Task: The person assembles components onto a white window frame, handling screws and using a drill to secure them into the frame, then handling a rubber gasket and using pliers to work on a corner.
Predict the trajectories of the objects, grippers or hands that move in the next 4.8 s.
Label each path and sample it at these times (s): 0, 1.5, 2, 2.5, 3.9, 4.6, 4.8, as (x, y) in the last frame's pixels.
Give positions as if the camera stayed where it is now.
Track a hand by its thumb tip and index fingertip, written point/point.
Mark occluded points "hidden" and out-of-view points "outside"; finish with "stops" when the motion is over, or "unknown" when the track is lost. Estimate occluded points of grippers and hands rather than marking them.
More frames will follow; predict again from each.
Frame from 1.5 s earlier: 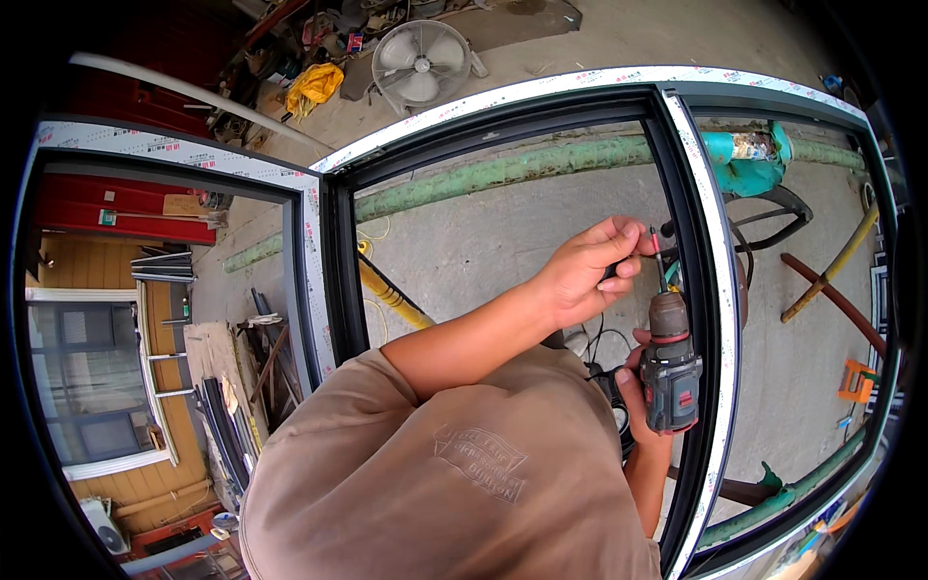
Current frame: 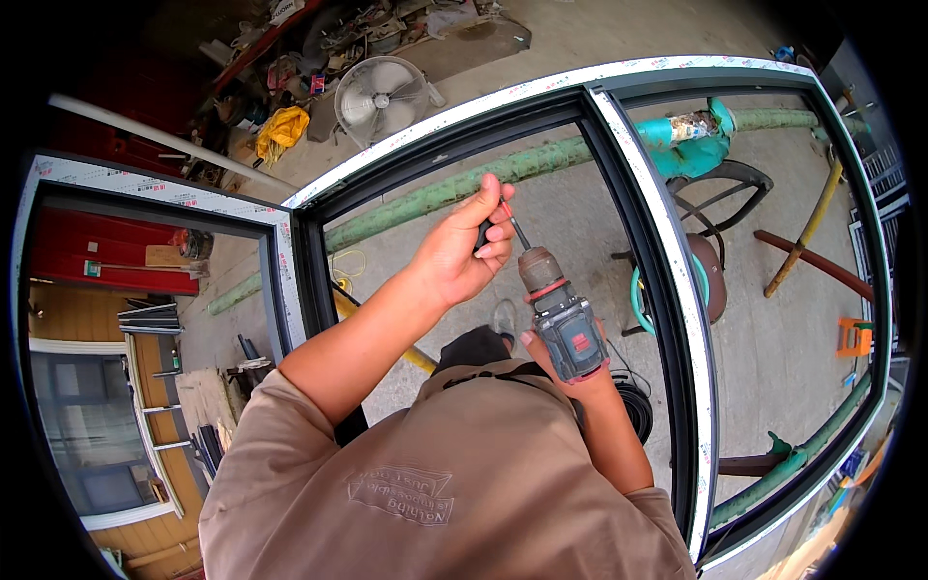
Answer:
grey and red cordless drill: (561, 319) (368, 276) stops
small silver screw: (500, 196) (348, 187) stops
left hand: (482, 175)/(507, 193) (360, 211)/(353, 223) (362, 277)/(347, 257) (358, 314)/(339, 267) stops
right hand: (523, 344)/(536, 329) (374, 295)/(379, 263) (380, 292)/(389, 273) (378, 298)/(390, 277) (384, 292)/(391, 274) stops

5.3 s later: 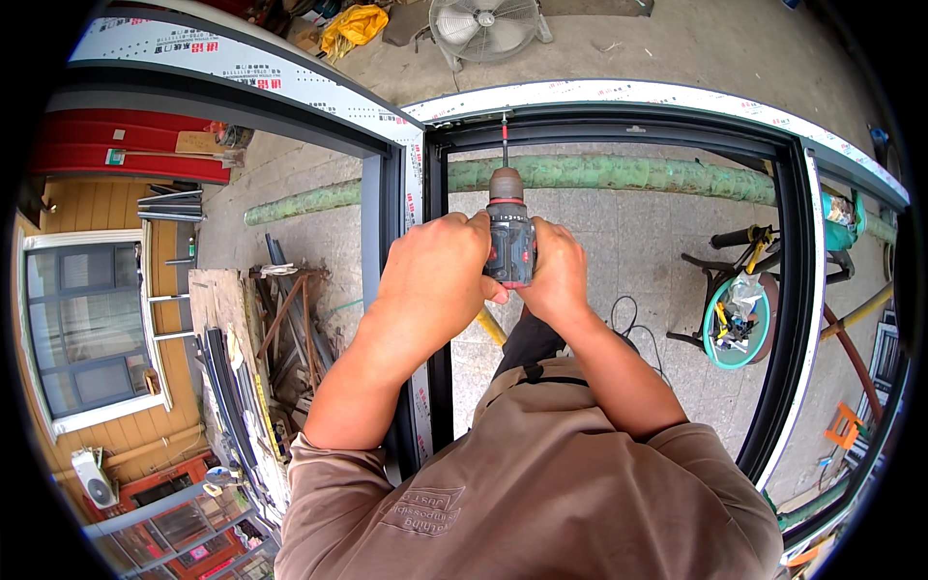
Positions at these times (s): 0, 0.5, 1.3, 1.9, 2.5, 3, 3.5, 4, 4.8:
grey and red cordless drill: (509, 235) (509, 235) (510, 234) (510, 234) (511, 234) (508, 230) (512, 228) (519, 263) (663, 144)
left hand: (492, 294)/(481, 226) (492, 296)/(481, 226) (493, 295)/(483, 230) (494, 293)/(485, 236) (496, 293)/(486, 232) (491, 288)/(479, 215) (489, 285)/(478, 214) (501, 232)/(489, 171) (454, 159)/(495, 139)
right hand: (513, 263)/(528, 245) (509, 272)/(528, 247) (513, 265)/(533, 246) (519, 266)/(535, 246) (520, 267)/(536, 245) (515, 264)/(533, 242) (523, 263)/(537, 238) (540, 282)/(547, 245) (561, 191)/(563, 130)

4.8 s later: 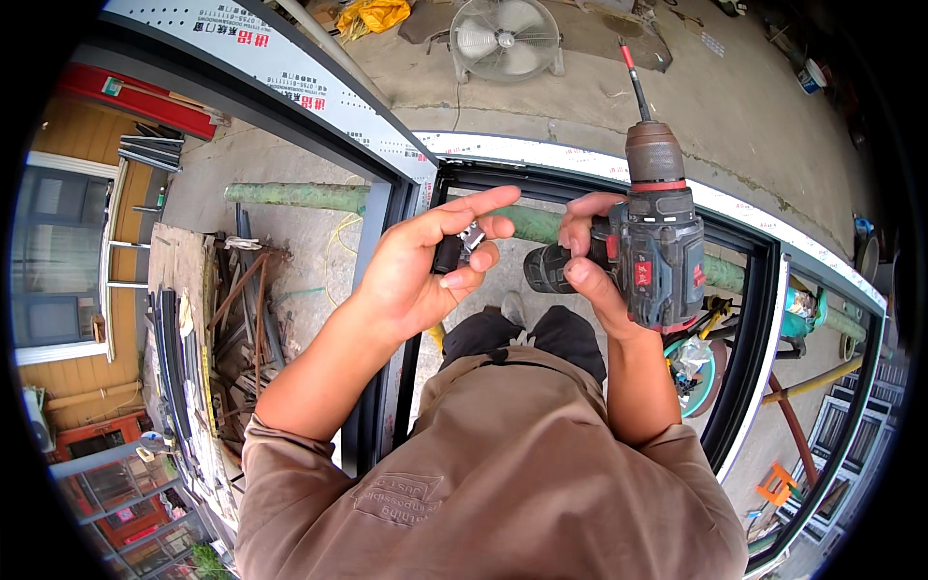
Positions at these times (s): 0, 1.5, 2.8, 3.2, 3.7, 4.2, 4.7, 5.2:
grey and red cordless drill: (660, 246) (487, 504) (422, 513) (420, 513) (431, 521) (434, 526) (439, 529) (445, 526)
small black plastic fittings with screws: (455, 249) (467, 509) (470, 562) (466, 565) hidden hidden hidden hidden
small silver screw: hidden hidden (448, 573) (444, 573) (432, 573) (427, 578) (431, 569) (434, 567)
left hand: (463, 208)/(502, 192) (438, 506)/(434, 494) (454, 578)/(446, 570) (451, 579)/(444, 572) (433, 573)/(426, 565) (427, 576)/(421, 569) outside outside
right hand: (557, 266)/(573, 209) (501, 509)/(473, 523) (454, 516)/(441, 520) (453, 516)/(441, 521) (460, 526)/(445, 528) stops

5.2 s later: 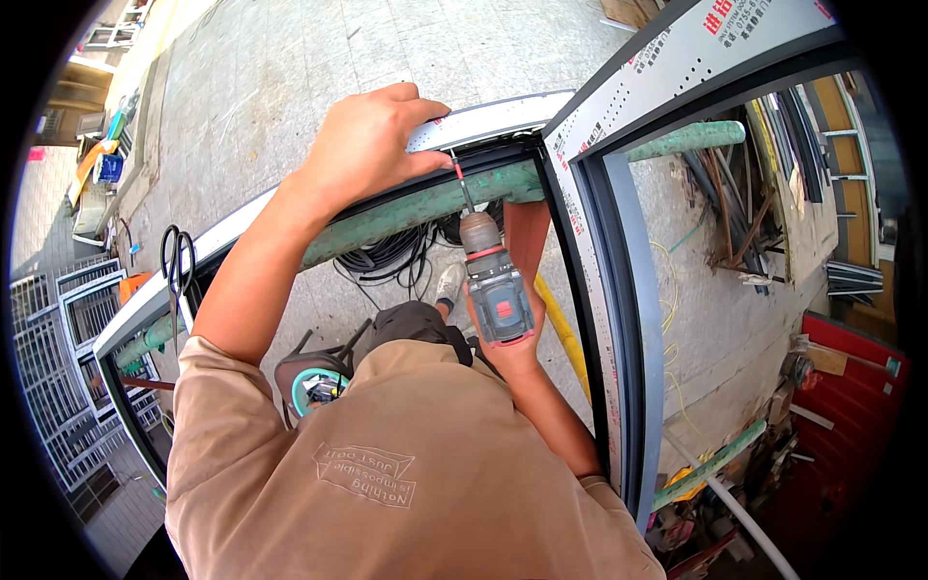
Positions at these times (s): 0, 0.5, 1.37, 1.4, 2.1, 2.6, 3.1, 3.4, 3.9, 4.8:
left hand: (435, 159)/(444, 111) (433, 162)/(438, 110) (437, 111)/(416, 135) stops
right hand: (472, 289)/(487, 280) (469, 289)/(486, 280) (470, 290)/(487, 284) (471, 291)/(487, 284) (468, 296)/(486, 283) (468, 296)/(485, 280) (487, 288)/(496, 273) (493, 285)/(502, 278) (495, 285)/(505, 277) (488, 289)/(499, 268)

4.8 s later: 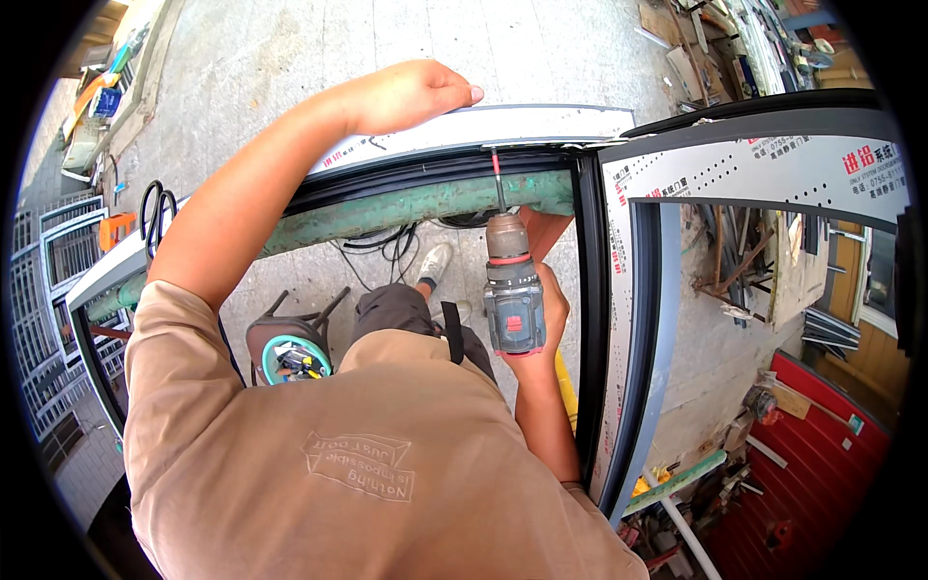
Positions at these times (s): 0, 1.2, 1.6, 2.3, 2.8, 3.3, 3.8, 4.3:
grey and red cordless drill: (513, 293) (510, 340) (524, 368) (535, 384) (534, 383) (532, 384) (532, 381) (515, 406)
small black plastic fittings with screws: hidden (358, 68) (417, 266) (446, 314) (447, 309) (453, 310) (465, 361) (465, 390)
left hand: (478, 100)/(444, 122) (381, 22)/(417, 10) (406, 222)/(452, 203) (447, 312)/(486, 244) (441, 289)/(479, 239) (464, 300)/(479, 258) (487, 324)/(509, 332) (483, 413)/(507, 388)
right hand: (493, 296)/(509, 277) (504, 342)/(523, 316) (513, 373)/(524, 355) (511, 379)/(529, 374) (511, 379)/(528, 375) (507, 381)/(524, 377) (500, 384)/(515, 378) (480, 412)/(499, 391)

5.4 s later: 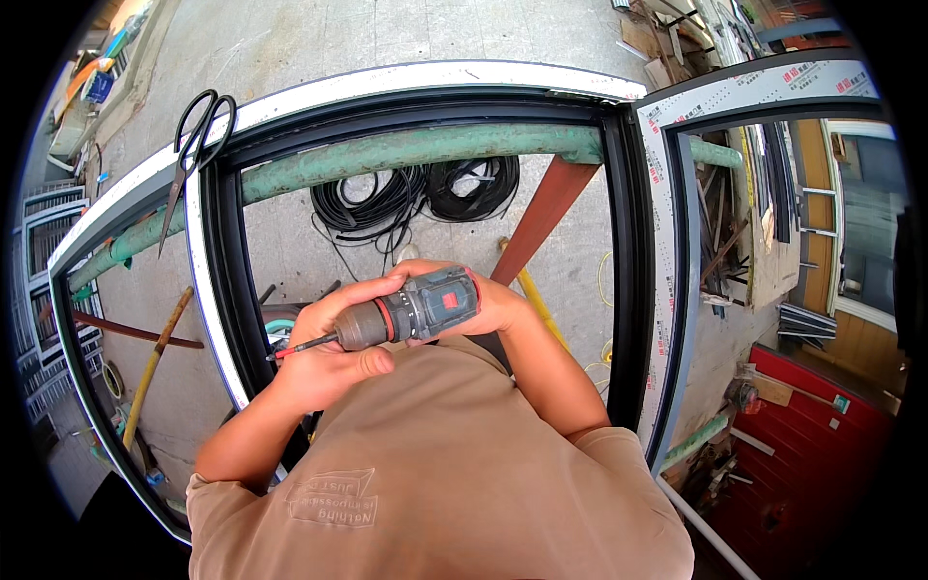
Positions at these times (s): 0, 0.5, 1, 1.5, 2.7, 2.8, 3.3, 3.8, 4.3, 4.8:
grey and red cordless drill: (420, 307) (409, 298) (420, 291) (295, 354) (284, 338) (284, 339) (258, 335) stops
small black plastic fittings with screws: hidden (386, 369) (251, 503) (276, 491) hidden hidden hidden hidden hidden hidden
teal plastic basin of tools: (316, 357) (316, 357) (316, 357) (316, 357) (316, 357) (316, 357) (266, 369) (263, 363) (272, 355) (272, 355)
left hand: (400, 377)/(400, 283) (406, 389)/(378, 337) (259, 486)/(250, 474) (275, 468)/(269, 465) (294, 467)/(281, 456) stops
right hand: (414, 351)/(390, 293) (408, 334)/(386, 323) (403, 286)/(408, 283) (321, 358)/(301, 340) (305, 320)/(290, 326) (310, 324)/(290, 325) (333, 349)/(337, 339) (302, 331)/(300, 316) (307, 384)/(298, 377) (302, 404)/(295, 390)

